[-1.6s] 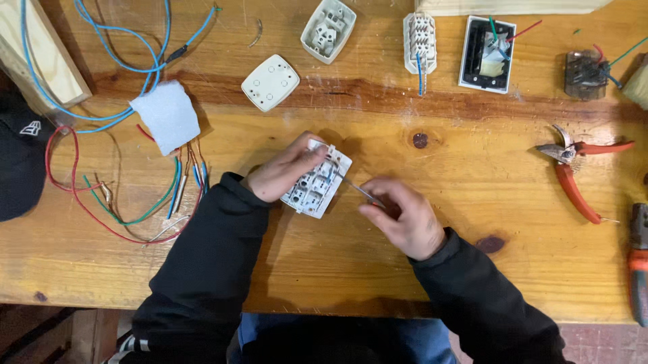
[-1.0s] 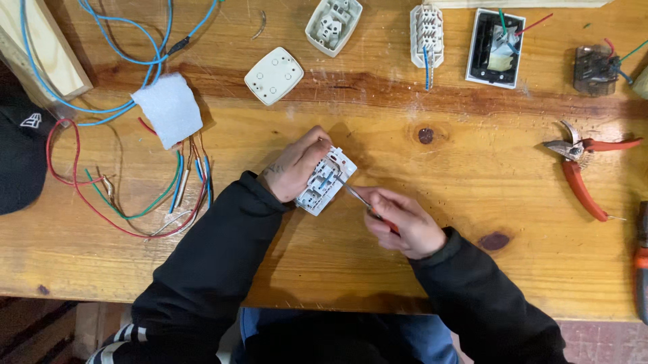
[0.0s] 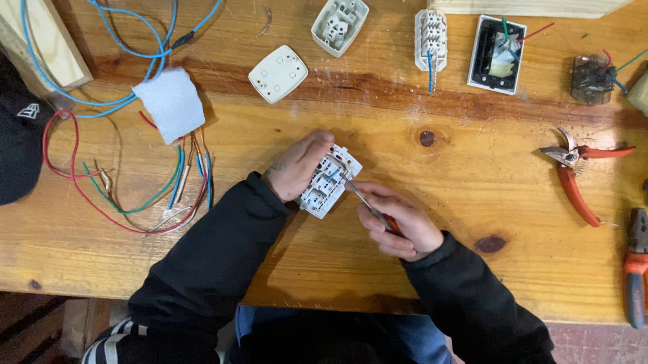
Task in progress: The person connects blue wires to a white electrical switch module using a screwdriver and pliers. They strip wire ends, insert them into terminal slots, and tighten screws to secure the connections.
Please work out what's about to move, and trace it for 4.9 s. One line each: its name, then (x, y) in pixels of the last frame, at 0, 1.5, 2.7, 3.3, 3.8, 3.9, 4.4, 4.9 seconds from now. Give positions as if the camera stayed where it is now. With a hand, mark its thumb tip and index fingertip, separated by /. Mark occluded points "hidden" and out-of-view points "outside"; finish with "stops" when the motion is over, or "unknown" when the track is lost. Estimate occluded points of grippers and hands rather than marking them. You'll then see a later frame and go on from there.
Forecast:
white switch module: (329, 182) (404, 228) (402, 230) (402, 231) (402, 231) (402, 232) (393, 219) (357, 195)
red-handled screwdriver: (375, 210) (555, 225) stops
short blue wire: hidden hidden hidden hidden hidden hidden (610, 199) (468, 186)
left hand: (327, 135)/(339, 140) (406, 181)/(425, 189) (405, 184)/(423, 193) (405, 184)/(423, 193) (404, 185)/(424, 194) (404, 186)/(424, 195) (391, 174)/(412, 183) (351, 153)/(366, 147)
right hand: (378, 200)/(351, 185) outside outside outside outside outside (626, 186)/(629, 182) (466, 185)/(473, 181)

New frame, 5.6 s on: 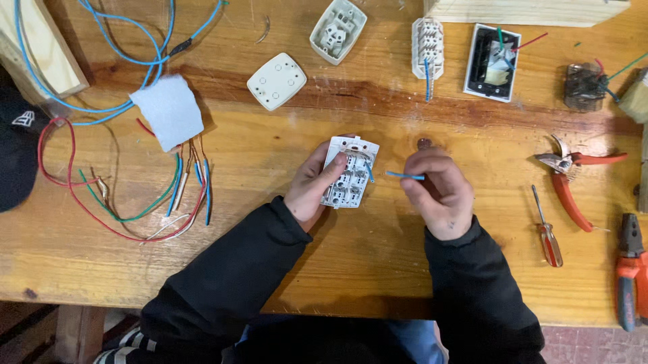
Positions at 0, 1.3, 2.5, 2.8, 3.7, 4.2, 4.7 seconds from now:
short blue wire: (406, 176) (374, 184) (367, 185) (366, 190) (367, 190) hidden hidden
left hand: (343, 154)/(349, 137) (341, 151)/(352, 141) (348, 153)/(351, 141) (345, 154)/(347, 139) (339, 154)/(342, 140) (335, 160)/(333, 140) (337, 161)/(334, 143)
right hand: (406, 177)/(406, 167) (384, 185)/(378, 184) (375, 187)/(375, 186) (371, 187)/(369, 184) (379, 189)/(368, 185) (366, 192)/(364, 187) (370, 189)/(362, 181)

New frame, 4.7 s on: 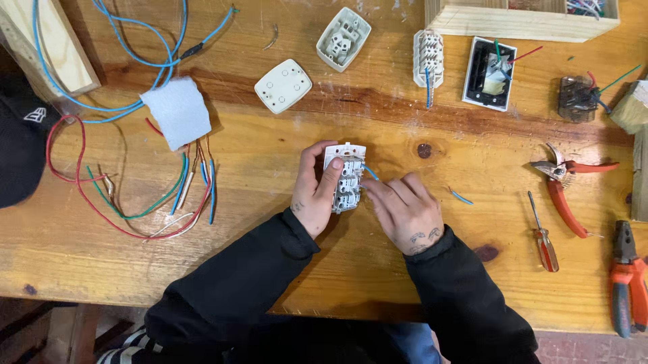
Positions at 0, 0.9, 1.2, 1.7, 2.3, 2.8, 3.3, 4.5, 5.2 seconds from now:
white switch module: (344, 178) (347, 185) (346, 185) (350, 189) (357, 191) (349, 180) (338, 175) stops
short blue wire: hidden hidden hidden (371, 189) (380, 191) (411, 180) (406, 198) (398, 205) (395, 201)
left hand: (340, 160)/(336, 143) (344, 166)/(340, 151) (340, 161)/(336, 149) (335, 158)/(336, 148) (360, 177)/(344, 146) (362, 179)/(345, 140) (365, 187)/(370, 165) (371, 206)/(368, 214) (378, 203)/(378, 204)
right hand: (372, 189)/(364, 181) (368, 190)/(364, 187) (364, 195)/(360, 190) (371, 198)/(376, 179) (374, 189)/(373, 181) (404, 183)/(397, 183) (399, 195)/(399, 190) (391, 205)/(389, 207) (394, 202)/(387, 195)

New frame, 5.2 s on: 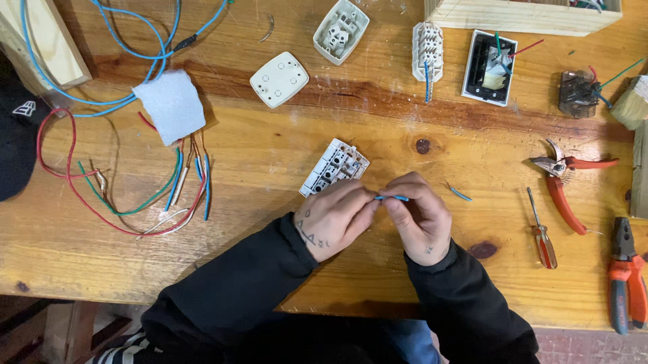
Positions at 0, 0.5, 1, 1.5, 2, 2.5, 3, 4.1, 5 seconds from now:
orange and grey combination pliers: (626, 270) (626, 270) (626, 270) (626, 270) (626, 270) (626, 270) (626, 270) (598, 341) (452, 329)
short blue wire: (393, 198) (397, 199) (405, 198) (402, 194) (395, 231) (408, 230) (409, 240) (416, 251) (419, 262)
left hand: (375, 201)/(375, 202) (377, 208)/(375, 212) (390, 217)/(391, 209) (385, 212)/(390, 202) (386, 226)/(399, 221) (397, 231)/(404, 230) (398, 238)/(407, 239) (410, 249)/(421, 245) (408, 254)/(421, 256)
right hand: (392, 199)/(384, 192) (392, 197)/(399, 205) (406, 196)/(411, 202) (409, 193)/(409, 198) (405, 221)/(390, 228) (408, 238)/(414, 225) (408, 244)/(406, 239) outside/(575, 308) outside/(414, 316)

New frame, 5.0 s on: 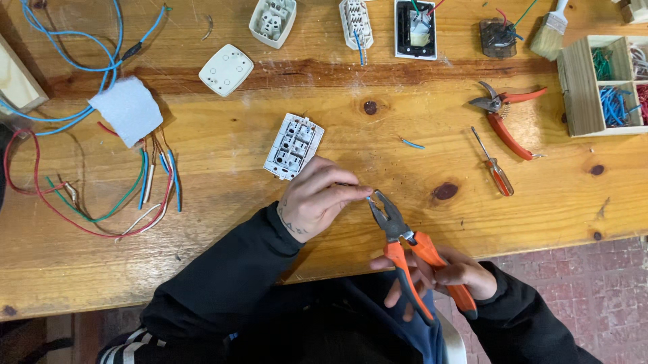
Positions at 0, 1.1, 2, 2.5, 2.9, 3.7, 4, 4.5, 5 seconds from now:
orange and grey combination pliers: (409, 248) (411, 249) (413, 252) (410, 251) (403, 250) (429, 208) (419, 219) (406, 239) (400, 241)
left hand: (359, 191)/(368, 188) (354, 188)/(365, 186) (353, 194)/(366, 196) (352, 190)/(367, 192) (351, 189)/(364, 189) (349, 199)/(357, 199) (352, 188)/(360, 186) stops
right hand: (431, 279)/(382, 253) (442, 280)/(383, 252) (454, 279)/(383, 260) (449, 287)/(377, 256) (428, 293)/(371, 269) (436, 218)/(432, 188) (433, 240)/(409, 214) (429, 269)/(391, 238) (422, 268)/(387, 241)

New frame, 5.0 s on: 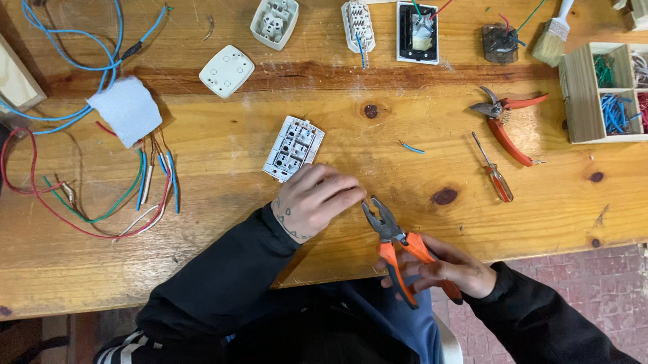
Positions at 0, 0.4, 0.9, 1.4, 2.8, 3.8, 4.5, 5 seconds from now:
orange and grey combination pliers: (400, 246) (402, 246) (418, 238) (433, 224) (450, 215) (446, 214) (455, 213) (409, 257)
left hand: (353, 187)/(361, 191) (352, 188)/(361, 190) (349, 193)/(363, 200) (356, 198)/(362, 199) (370, 226)/(369, 204) (376, 218)/(369, 196) (363, 208)/(365, 206) (364, 209)/(373, 202)
right hand: (421, 273)/(386, 245) (421, 270)/(390, 246) (412, 265)/(404, 241) (470, 221)/(430, 204) (483, 204)/(450, 192) (476, 200)/(444, 189) (472, 220)/(446, 192) (424, 283)/(390, 269)

